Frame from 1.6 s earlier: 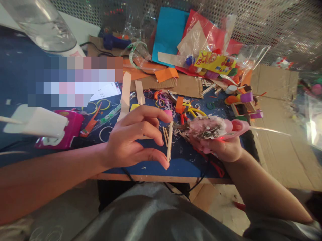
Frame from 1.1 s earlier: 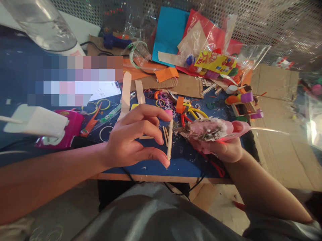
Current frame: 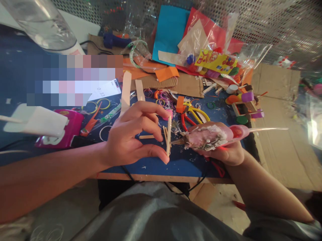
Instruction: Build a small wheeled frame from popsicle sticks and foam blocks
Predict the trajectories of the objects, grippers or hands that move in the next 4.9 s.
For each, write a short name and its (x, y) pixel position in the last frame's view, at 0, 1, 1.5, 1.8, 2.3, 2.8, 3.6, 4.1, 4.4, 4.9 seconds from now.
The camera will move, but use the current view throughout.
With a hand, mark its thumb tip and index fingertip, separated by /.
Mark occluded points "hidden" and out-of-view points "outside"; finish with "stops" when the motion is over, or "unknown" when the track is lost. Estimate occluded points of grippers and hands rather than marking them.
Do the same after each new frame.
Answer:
pink hot glue gun: (213, 137) (212, 138) (215, 140) (212, 141) (212, 135) (213, 131) (215, 132) (216, 130) (217, 130) (195, 119)
short wooden stick piece: (169, 136) (169, 136) (168, 134) (168, 133) (169, 136) (170, 139) (170, 139) (170, 138) (169, 136) (148, 100)
left hand: (168, 168)/(160, 140) (167, 166)/(159, 141) (168, 166)/(158, 137) (166, 167)/(159, 138) (170, 165)/(159, 140) (168, 169)/(160, 143) (168, 170)/(161, 144) (167, 170)/(160, 143) (165, 171)/(159, 140) (151, 135)/(126, 99)
right hand: (198, 157)/(186, 149) (199, 158)/(185, 150) (203, 159)/(186, 152) (203, 162)/(184, 152) (197, 152)/(191, 150) (200, 149)/(192, 144) (198, 149)/(197, 150) (197, 147)/(191, 143) (197, 147)/(189, 141) (174, 137)/(172, 130)

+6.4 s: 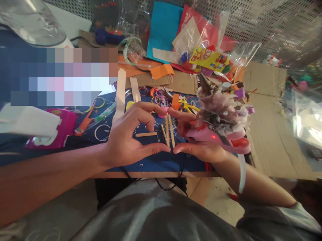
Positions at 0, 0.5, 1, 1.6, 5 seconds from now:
left hand: (169, 156)/(152, 133) (169, 159)/(153, 134) (171, 155)/(155, 134) (171, 158)/(156, 134) (173, 151)/(157, 140)

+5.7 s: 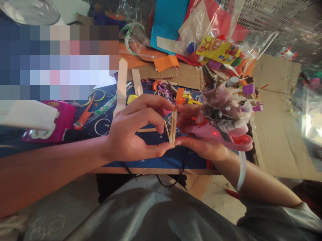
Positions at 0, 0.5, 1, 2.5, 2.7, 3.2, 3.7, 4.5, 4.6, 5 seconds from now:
pink hot glue gun: (223, 117) (223, 117) hidden (211, 111) (213, 109) (209, 107) (209, 112) (206, 112) (206, 110) (204, 113)
short wooden stick piece: (176, 127) (175, 127) hidden (177, 126) (178, 125) (178, 123) (155, 131) stops
left hand: (174, 147)/(161, 136) (174, 148)/(159, 134) (172, 142)/(160, 133) (177, 140)/(168, 133) (177, 142)/(170, 131) (174, 155)/(175, 114) (177, 149)/(180, 118) (179, 144)/(183, 120) (179, 145)/(182, 121) (178, 142)/(178, 118)

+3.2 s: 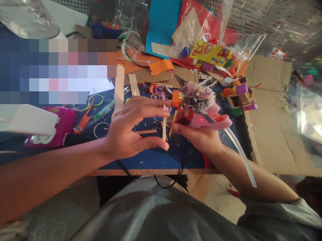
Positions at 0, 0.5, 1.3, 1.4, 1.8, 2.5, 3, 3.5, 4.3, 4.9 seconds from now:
pink hot glue gun: (201, 108) (201, 113) (198, 113) (198, 111) (196, 114) (199, 113) (194, 115) (197, 112) (196, 114) (201, 108)
short wooden stick piece: (173, 124) (151, 132) stops
left hand: (170, 154)/(169, 116) (173, 149)/(174, 120) (174, 144)/(176, 121) (175, 145)/(176, 122) (173, 143)/(172, 120) (174, 144)/(175, 119) (173, 146)/(169, 116) (174, 142)/(170, 117) (173, 140)/(172, 117) (174, 140)/(175, 118)
right hand: (168, 126)/(173, 127) (169, 133)/(169, 137) (165, 132)/(174, 133) (166, 130)/(173, 132) (164, 135)/(173, 134) (168, 130)/(179, 131) (167, 136)/(169, 135) (168, 130)/(178, 130) (169, 133)/(173, 130) (171, 126)/(175, 128)

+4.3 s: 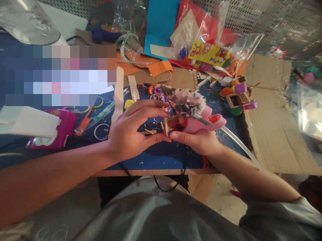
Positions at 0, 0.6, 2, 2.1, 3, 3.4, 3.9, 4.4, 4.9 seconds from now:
pink hot glue gun: (194, 114) (199, 108) (205, 103) (206, 102) (211, 98) (215, 95) (201, 108) (202, 106) (200, 109)
short wooden stick piece: (166, 125) (167, 125) (169, 127) (169, 127) (169, 128) stops
left hand: (172, 140)/(170, 117) (173, 140)/(173, 118) (174, 147)/(155, 137) (174, 147)/(156, 137) (174, 149)/(155, 138) (174, 152)/(156, 139) (172, 145)/(156, 137) (175, 152)/(158, 141) (173, 147)/(158, 139)
right hand: (168, 133)/(172, 130) (169, 127)/(174, 128) (174, 121)/(185, 116) (175, 121)/(185, 115) (180, 116)/(191, 111) (184, 110)/(195, 107) (171, 127)/(173, 127) (176, 122)/(183, 119) (168, 128)/(175, 127)

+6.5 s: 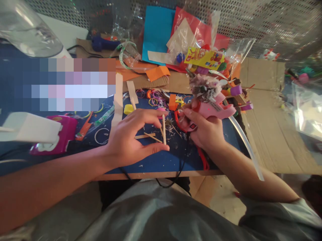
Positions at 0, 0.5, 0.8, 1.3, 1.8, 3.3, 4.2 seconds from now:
pink hot glue gun: (209, 99) (210, 94) (200, 104) (193, 110) (193, 111) (208, 97) (202, 110)
short wooden stick piece: (164, 129) (160, 126) (163, 129) (166, 133) (167, 133) (160, 119) (164, 122)
left hand: (170, 149)/(161, 130) (166, 146)/(164, 123) (167, 151)/(158, 127) (168, 149)/(162, 132) (166, 145)/(166, 133) (156, 123)/(159, 118) (160, 124)/(151, 127)
right hand: (181, 110)/(190, 110) (179, 107)/(194, 104) (173, 117)/(185, 118) (163, 125)/(175, 127) (164, 127)/(179, 125) (179, 109)/(193, 107) (169, 122)/(180, 119)

